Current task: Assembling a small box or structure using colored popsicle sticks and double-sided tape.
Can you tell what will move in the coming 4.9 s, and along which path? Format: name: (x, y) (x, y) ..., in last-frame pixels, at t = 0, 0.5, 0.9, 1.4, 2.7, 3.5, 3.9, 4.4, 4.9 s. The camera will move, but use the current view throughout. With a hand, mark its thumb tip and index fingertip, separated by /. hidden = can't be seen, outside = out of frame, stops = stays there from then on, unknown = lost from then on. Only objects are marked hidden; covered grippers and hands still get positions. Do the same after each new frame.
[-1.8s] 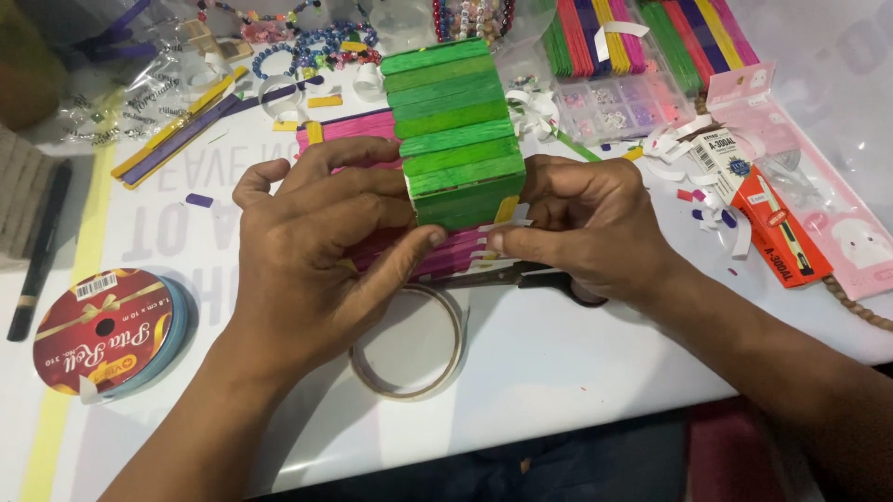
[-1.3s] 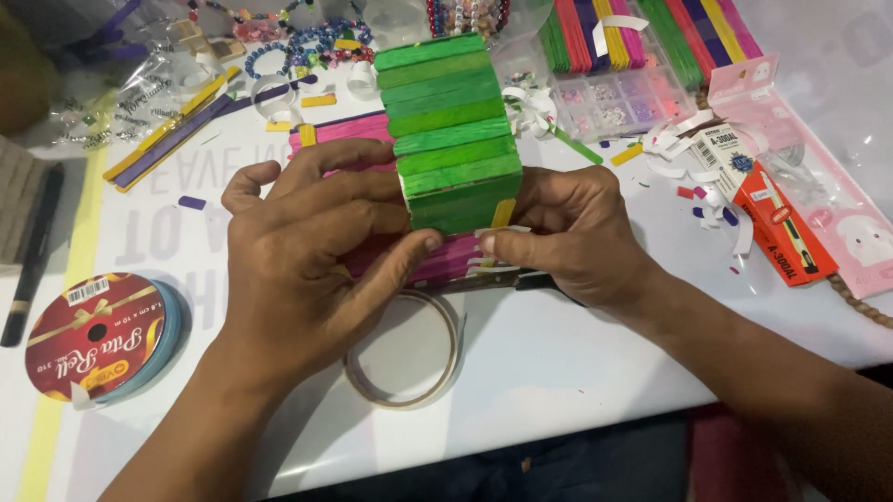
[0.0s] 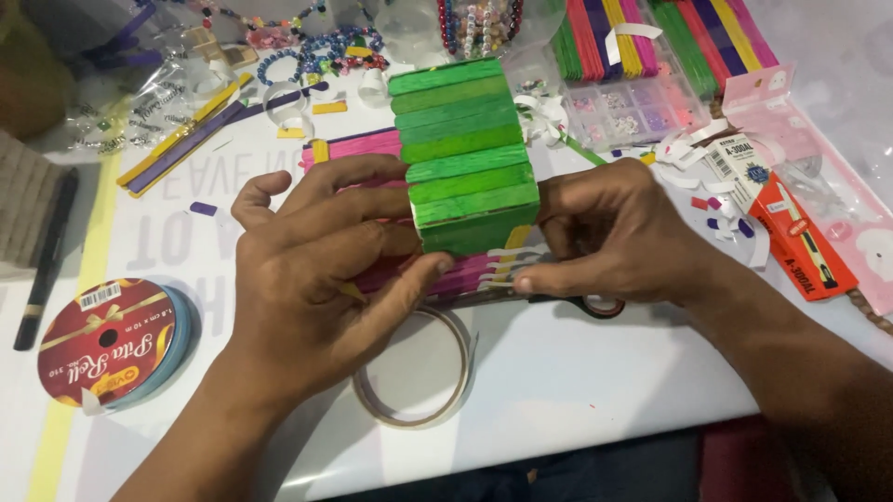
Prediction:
left hand: (440, 253)/(416, 264) (446, 251)/(425, 259) (441, 255)/(423, 261) (469, 275)/(454, 251) (441, 257)/(423, 264) (442, 247)/(424, 254) (442, 246)/(424, 251) (443, 242)/(433, 245) (443, 242)/(429, 253)
right hand: (518, 284)/(573, 272) (517, 254)/(559, 260) (563, 219)/(550, 211) (169, 411)/(135, 408) outside/(41, 444) (515, 255)/(526, 263) (523, 227)/(531, 241) (512, 218)/(546, 231) (512, 209)/(554, 236)

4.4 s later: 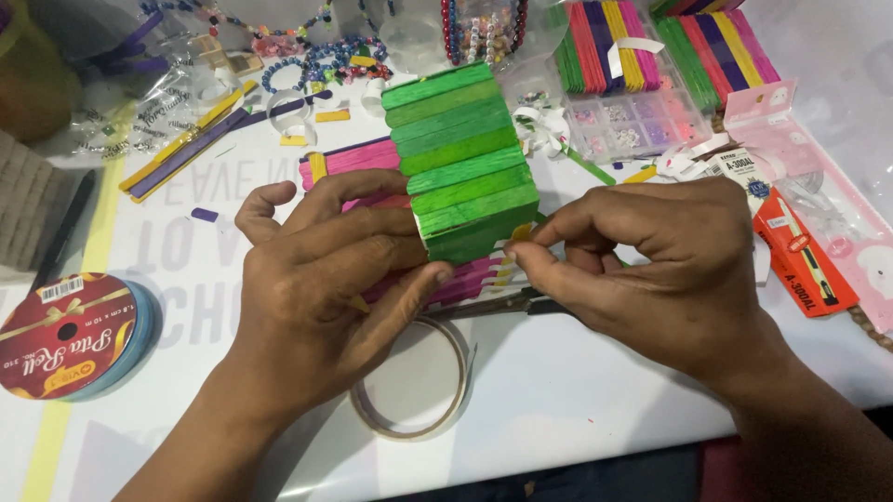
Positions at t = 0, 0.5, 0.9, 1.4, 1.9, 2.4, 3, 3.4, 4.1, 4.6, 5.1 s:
pink and green popsicle stick box: (430, 202) (431, 205) (427, 203) (425, 202) (428, 206) (433, 206) (431, 212) (429, 208) (403, 183) (403, 174) (409, 177)
left hand: (443, 262)/(432, 265) (443, 261)/(429, 272) (440, 260)/(422, 269) (437, 255)/(423, 262) (438, 262)/(423, 266) (440, 266)/(426, 274) (440, 265)/(424, 273) (440, 265)/(425, 265) (415, 231)/(403, 214) (413, 220)/(402, 217) (417, 228)/(410, 218)
right hand: (513, 238)/(547, 253) (513, 230)/(554, 259) (507, 264)/(552, 199) (515, 251)/(528, 212) (502, 257)/(521, 247) (498, 250)/(518, 254) (519, 261)/(536, 241) (554, 293)/(532, 192) (485, 261)/(481, 237) (491, 277)/(485, 264) (481, 278)/(479, 260)

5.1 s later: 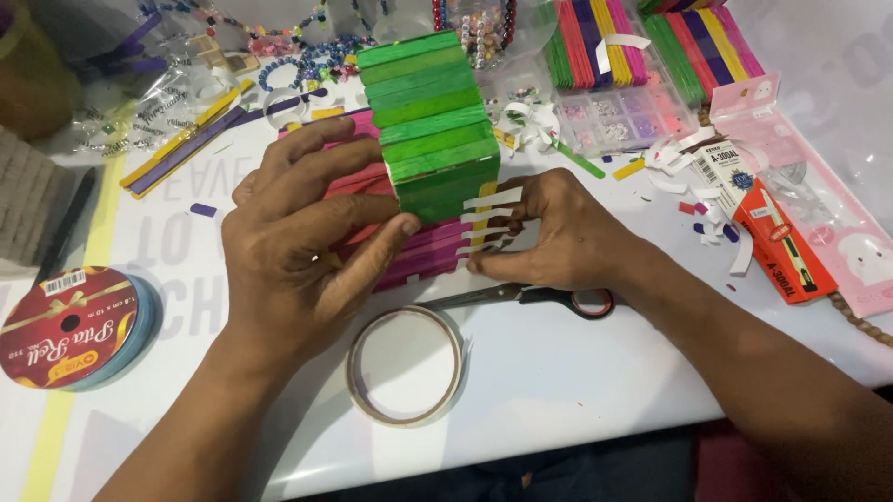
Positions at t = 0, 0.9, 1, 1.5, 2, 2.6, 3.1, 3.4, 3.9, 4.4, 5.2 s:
pink and green popsicle stick box: (402, 167) (393, 168) (394, 169) (385, 163) (392, 169) (406, 169) (370, 121) (334, 95) (337, 120) (351, 101) (351, 179)
flat green popsicle stick panel: hidden hidden hidden hidden hidden hidden hidden (424, 228) (424, 228) (471, 232) (602, 244)
left hand: (409, 214)/(402, 205) (405, 223)/(398, 213) (402, 221)/(398, 209) (400, 224)/(400, 210) (409, 223)/(398, 214) (381, 280)/(236, 63) (313, 213)/outside (291, 110)/outside (330, 137)/outside (330, 96)/outside (218, 99)/(332, 96)
right hand: (474, 267)/(472, 249) (599, 186)/(610, 159) (644, 90)/(665, 83) (536, 115)/(512, 24) (471, 229)/outside (483, 207)/(415, 40) (502, 215)/outside (503, 197)/(463, 40) (490, 248)/(460, 108) (488, 223)/(468, 118) (653, 135)/(628, 111)

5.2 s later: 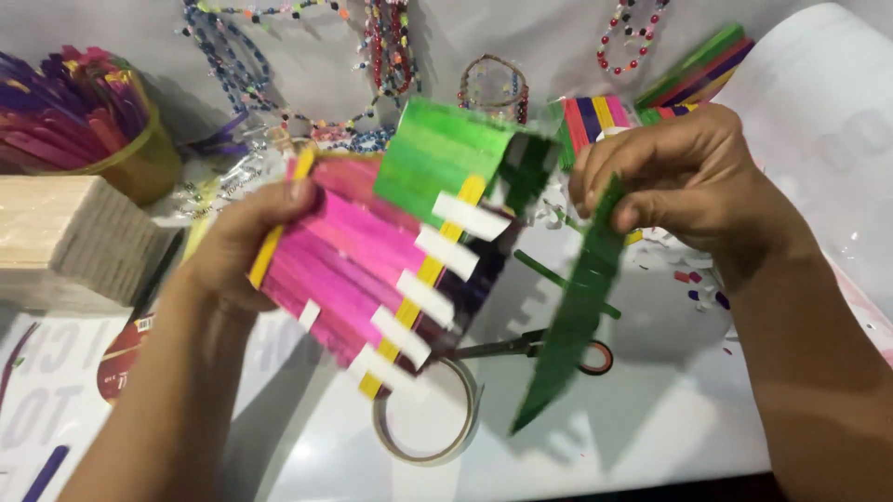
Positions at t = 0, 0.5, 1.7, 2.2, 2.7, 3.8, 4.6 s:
pink and green popsicle stick box: (391, 251) (410, 253) (407, 233) (379, 221) (374, 242) (381, 247) (400, 244)
flat green popsicle stick panel: (575, 307) (532, 285) (475, 281) (460, 291) (449, 312) (443, 307) (436, 317)
left hand: (311, 201)/(382, 193) (335, 208)/(389, 225) (388, 207)/(412, 228) (366, 363)/(346, 221) (341, 309)/(334, 241) (351, 332)/(363, 251) (353, 327)/(368, 259)
right hand: (615, 227)/(599, 206) (591, 198)/(606, 156) (512, 202)/(522, 180) (508, 214)/(514, 195) (518, 233)/(512, 223) (530, 229)/(526, 213) (508, 246)/(529, 227)

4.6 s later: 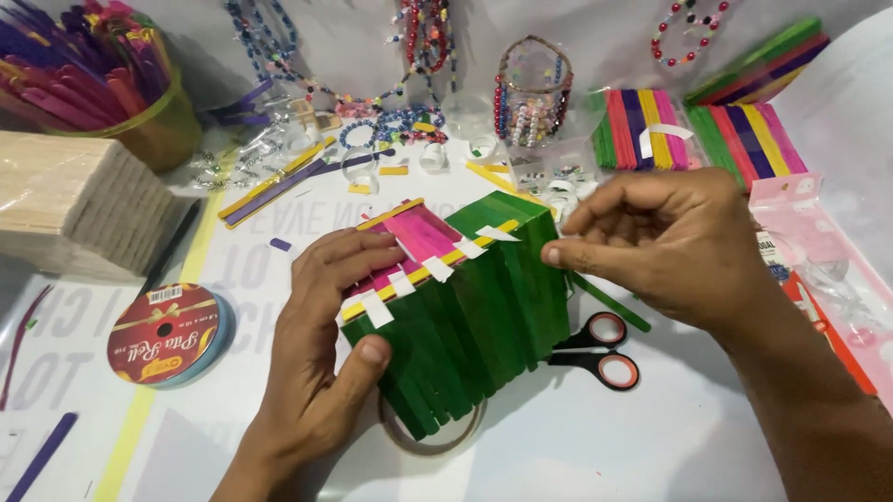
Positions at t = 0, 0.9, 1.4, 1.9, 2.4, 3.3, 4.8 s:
pink and green popsicle stick box: (433, 248) (435, 253) (439, 251) (472, 200) (423, 209) (451, 204) (438, 208)
flat green popsicle stick panel: (463, 328) (463, 337) (467, 330) (482, 287) (469, 286) (473, 278) (465, 280)
left hand: (377, 337)/(395, 259) (366, 339)/(393, 263) (370, 338)/(397, 263) (416, 259)/(444, 215) (406, 275)/(420, 226) stops
right hand: (544, 253)/(569, 235) (544, 259)/(548, 218) (548, 254)/(549, 210) (568, 218)/(572, 190) (567, 238)/(564, 201) (551, 245)/(548, 217) (535, 257)/(557, 172)

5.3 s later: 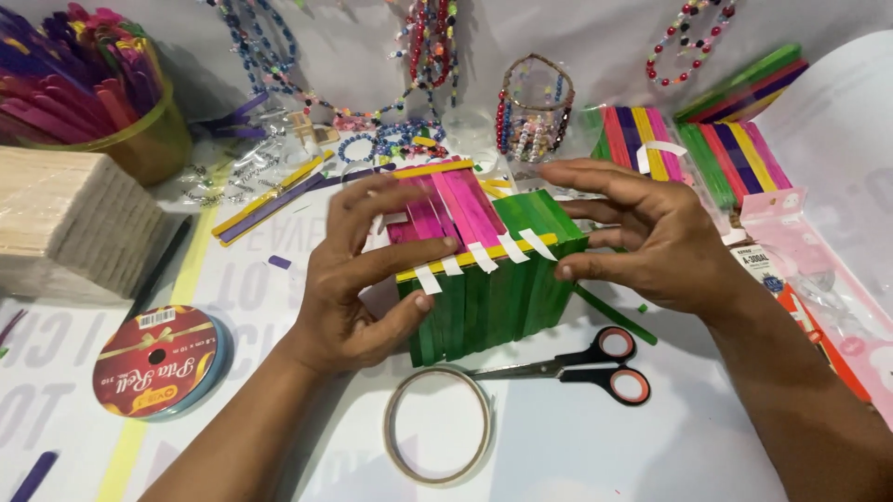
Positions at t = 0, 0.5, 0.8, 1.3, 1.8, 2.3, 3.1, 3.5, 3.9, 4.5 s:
pink and green popsicle stick box: (460, 226) (468, 223) (464, 225) (467, 228) (422, 228) (393, 242) (405, 238) (416, 235) (413, 235) (458, 242)
flat green popsicle stick panel: (491, 304) (487, 302) (485, 303) (492, 300) (465, 324) (463, 327) (450, 343) (469, 330) (446, 340) (494, 306)
left hand: (430, 290)/(450, 244) (429, 287)/(434, 220) (437, 303)/(434, 225) (439, 301)/(435, 232) (440, 306)/(437, 231) (439, 307)/(438, 239) (451, 309)/(440, 230) (459, 317)/(442, 221) (460, 302)/(432, 205) (461, 315)/(438, 203)
right hand: (563, 282)/(550, 177) (562, 284)/(547, 189) (556, 276)/(550, 204) (559, 296)/(545, 196) (427, 272)/(428, 267) (433, 283)/(426, 296) (415, 288)/(436, 294) (434, 291)/(427, 282) (427, 292)/(445, 296) (507, 254)/(488, 186)

